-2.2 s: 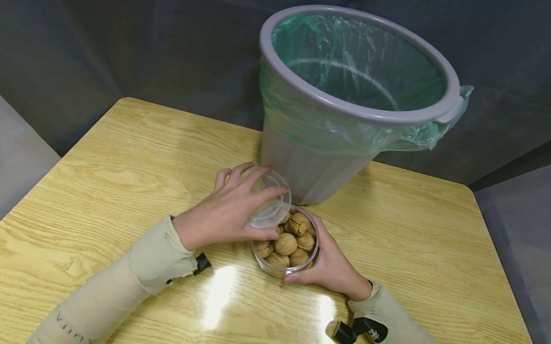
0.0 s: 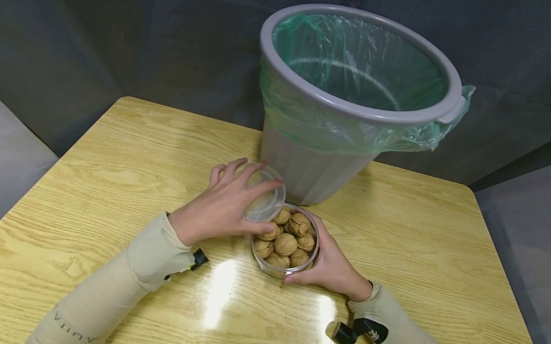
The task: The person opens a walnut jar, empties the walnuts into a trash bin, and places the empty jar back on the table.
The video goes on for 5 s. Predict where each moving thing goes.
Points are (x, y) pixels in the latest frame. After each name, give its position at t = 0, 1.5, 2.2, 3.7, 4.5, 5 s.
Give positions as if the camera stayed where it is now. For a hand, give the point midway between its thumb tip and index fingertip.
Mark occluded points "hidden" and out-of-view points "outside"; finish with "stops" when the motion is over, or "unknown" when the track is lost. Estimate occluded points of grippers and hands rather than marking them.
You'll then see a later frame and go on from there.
clear round plastic lid: (256, 192) (250, 186) (247, 184) (242, 178) stops
left hand: (286, 205) (279, 197) (276, 194) (272, 187) (271, 186) unknown

